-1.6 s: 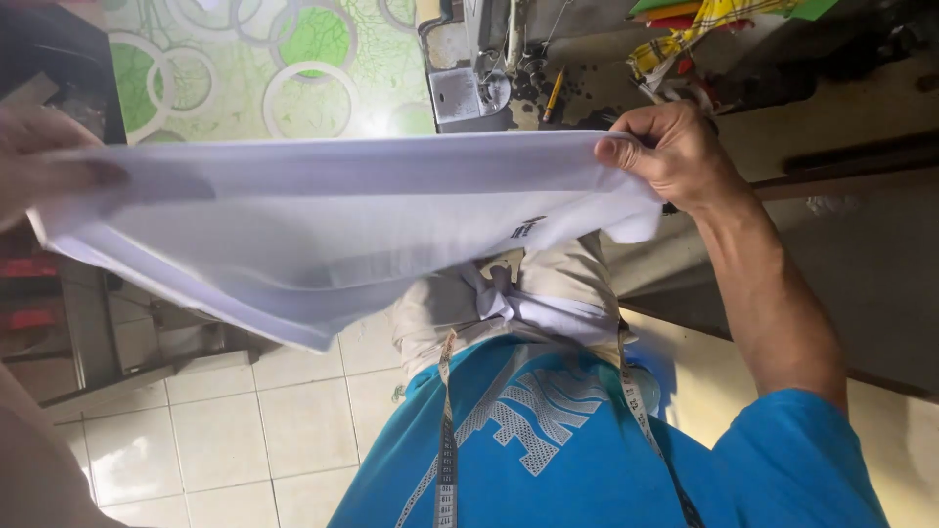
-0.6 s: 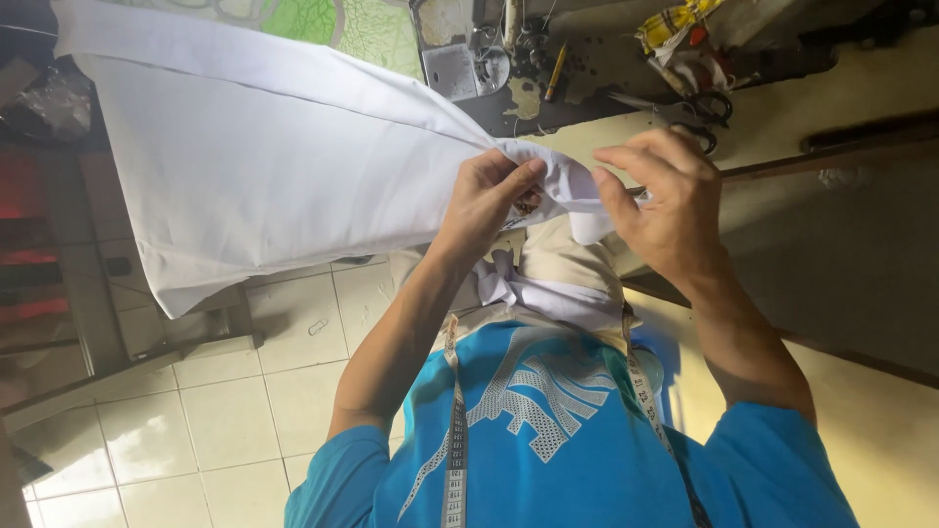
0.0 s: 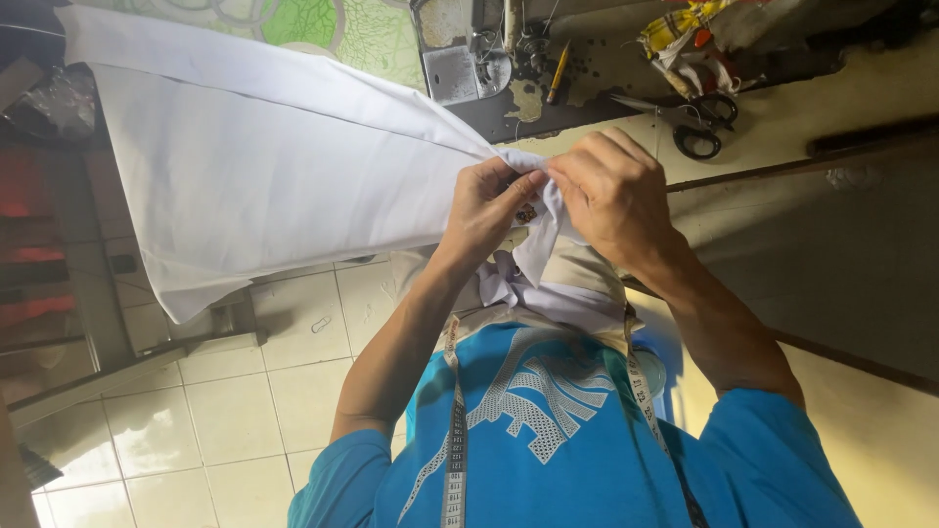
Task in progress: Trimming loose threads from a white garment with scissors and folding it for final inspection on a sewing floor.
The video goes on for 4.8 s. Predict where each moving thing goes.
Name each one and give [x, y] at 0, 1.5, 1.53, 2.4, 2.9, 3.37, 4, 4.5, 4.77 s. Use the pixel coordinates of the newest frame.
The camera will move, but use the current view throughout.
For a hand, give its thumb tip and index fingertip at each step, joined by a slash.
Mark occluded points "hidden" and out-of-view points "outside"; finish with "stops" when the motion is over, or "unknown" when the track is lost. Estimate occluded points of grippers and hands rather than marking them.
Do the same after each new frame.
white garment panel with small logo: [308, 169] [286, 185] [284, 184] [270, 185] [259, 169] [283, 181] [289, 184] stops
left hand: [549, 173]/[550, 171] [528, 192]/[535, 181] [528, 198]/[536, 185] [507, 214]/[518, 215] [500, 187]/[504, 188] [512, 165]/[513, 163] [551, 138]/[534, 166] stops
right hand: [554, 165]/[553, 168] [575, 163]/[572, 169] [572, 168]/[570, 174] [538, 218]/[535, 224] [586, 146]/[584, 131] [583, 182]/[573, 173] [588, 159]/[585, 145] [557, 154]/[565, 166] [561, 163]/[568, 168]

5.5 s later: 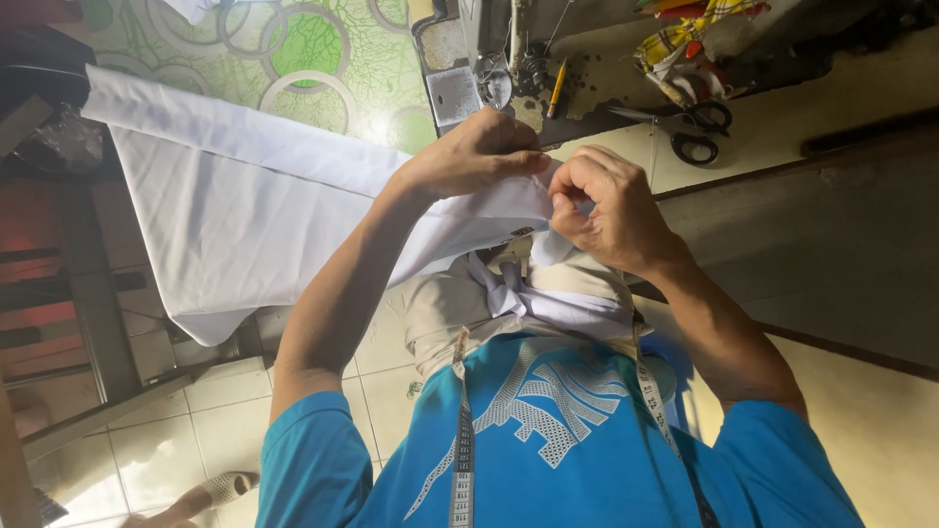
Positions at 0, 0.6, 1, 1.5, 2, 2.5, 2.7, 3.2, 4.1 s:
white garment panel with small logo: [293, 202] [282, 208] [270, 218] [275, 210] [280, 210] [281, 215] [364, 226] [415, 176] [373, 173]
left hand: [545, 158]/[535, 178] [527, 188]/[513, 190] [525, 207]/[494, 199] [501, 201]/[471, 195] [507, 198]/[479, 196] [487, 204]/[498, 187] [454, 173]/[449, 167] [780, 276]/[812, 291] [538, 149]/[548, 199]
right hand: [549, 194]/[556, 199] [564, 173]/[563, 176] [549, 206]/[547, 210] [535, 179]/[530, 184] [527, 198]/[536, 205] [543, 172]/[541, 188] [551, 176]/[554, 194] [555, 165]/[551, 135] [570, 171]/[568, 172]

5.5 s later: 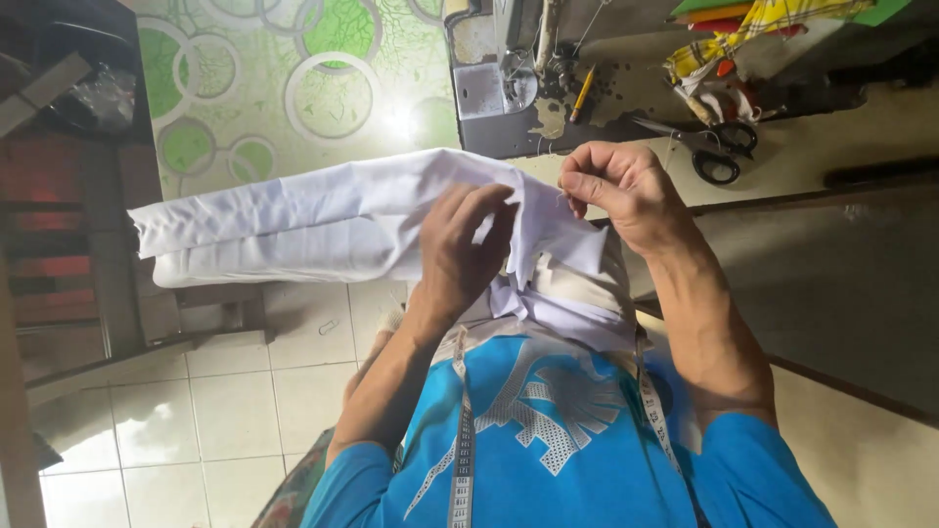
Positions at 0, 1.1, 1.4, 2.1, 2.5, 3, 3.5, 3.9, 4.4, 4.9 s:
white garment panel with small logo: [367, 223] [533, 291] [533, 290] [547, 344] [556, 315] [531, 279] [506, 310] [483, 316] [432, 304] [431, 303]
left hand: [515, 202]/[520, 180] [523, 300]/[533, 301] [516, 293]/[528, 298] [539, 339]/[546, 341] [558, 291]/[584, 303] [553, 249]/[545, 256] [540, 275]/[515, 270] [521, 286]/[515, 291] [495, 234]/[451, 237] [487, 254]/[441, 259]
right hand: [562, 176]/[562, 185] [573, 288]/[574, 298] [556, 292]/[549, 293] [556, 342]/[593, 355] [582, 307]/[615, 330] [590, 257]/[626, 293] [570, 263]/[595, 310] [548, 266]/[579, 311] [451, 300]/[525, 232] [543, 273]/[517, 255]

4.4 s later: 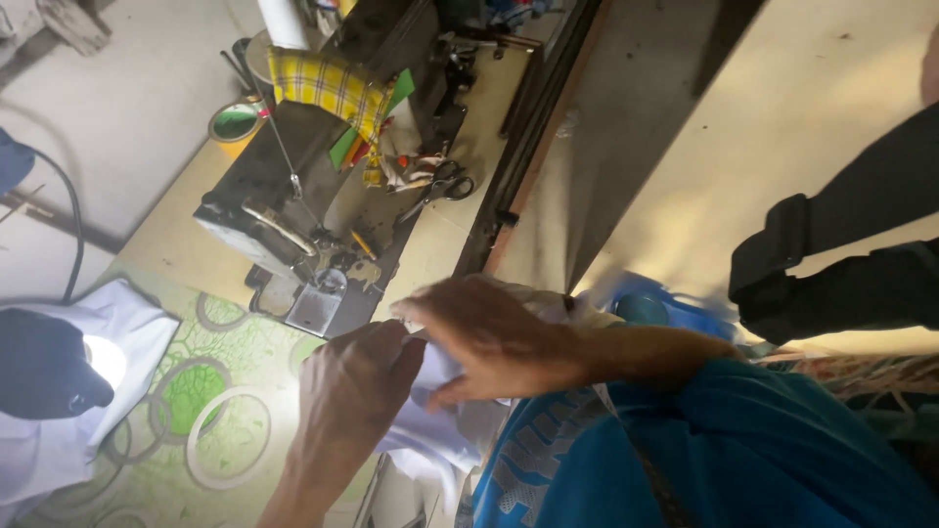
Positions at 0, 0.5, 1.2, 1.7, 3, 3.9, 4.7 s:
white garment panel with small logo: [428, 422] [424, 419] [422, 403] [459, 357] [419, 399] [418, 390] [418, 386]
left hand: [402, 341]/[384, 374] [409, 351]/[391, 387] [414, 348]/[387, 376] [427, 302]/[424, 313] [423, 284]/[423, 334] [421, 281]/[426, 322] [420, 282]/[428, 319]
right hand: [431, 401]/[403, 310] [447, 318]/[424, 330] [461, 316]/[448, 316] [473, 258]/[471, 269] [438, 297]/[452, 298] [439, 291]/[448, 299] [442, 282]/[438, 280]

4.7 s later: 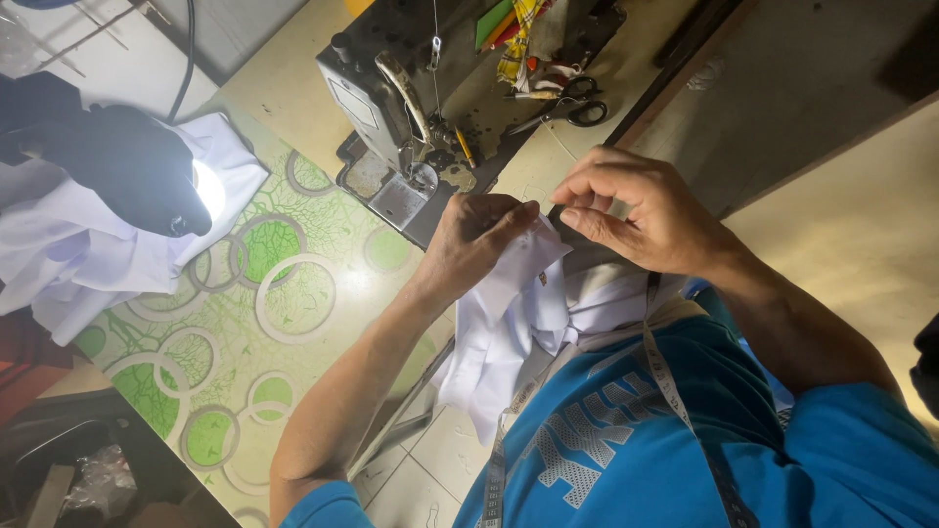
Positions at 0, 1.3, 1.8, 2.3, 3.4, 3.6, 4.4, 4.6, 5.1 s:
white garment panel with small logo: [499, 315] [508, 326] [508, 322] [505, 321] [503, 253] [551, 238] [389, 311] [377, 317] [377, 319]
left hand: [537, 206]/[528, 249] [538, 228]/[547, 241] [541, 222]/[546, 241] [558, 251]/[526, 263] [486, 214]/[495, 216] [500, 229]/[510, 240] unknown
right hand: [563, 213]/[558, 210] [555, 248]/[556, 254] [566, 231]/[561, 238] [557, 241]/[554, 243] [588, 176]/[596, 194] [643, 150]/[670, 168] [579, 153]/[574, 145] [576, 168]/[556, 158] [597, 192]/[590, 178]

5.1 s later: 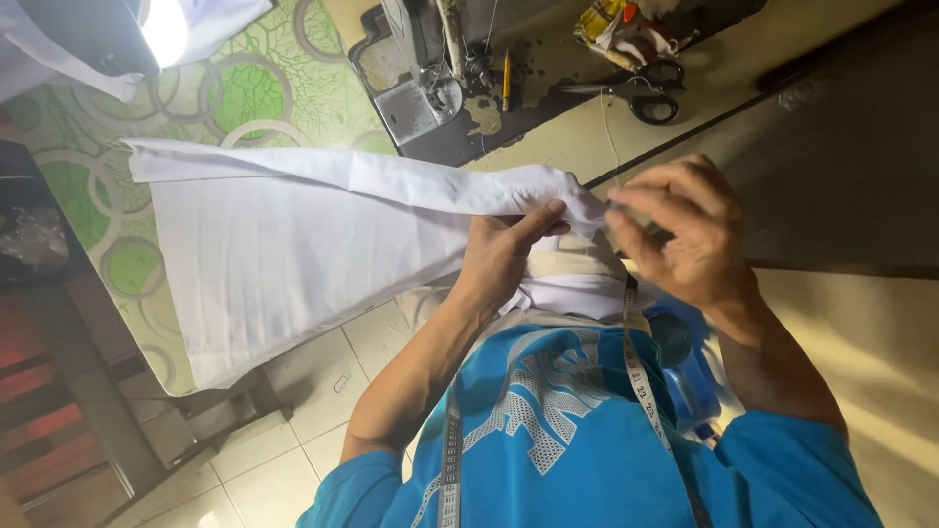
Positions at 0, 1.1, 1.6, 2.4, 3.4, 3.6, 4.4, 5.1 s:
white garment panel with small logo: [330, 235] [323, 249] [321, 251] [342, 265] [534, 320] [532, 325] [515, 297] [552, 307]
left hand: [567, 202]/[561, 194] [551, 215]/[544, 208] [543, 221]/[536, 221] [534, 233]/[539, 220] [528, 307]/[533, 300] [526, 295]/[529, 291] [523, 250]/[512, 248] [560, 269]/[514, 252]
right hand: [607, 215]/[607, 197] [590, 193]/[595, 198] [551, 203]/[554, 209] [574, 188]/[568, 195] [583, 285]/[577, 294] [594, 266]/[588, 279] [562, 256]/[554, 256] [583, 288]/[567, 269]

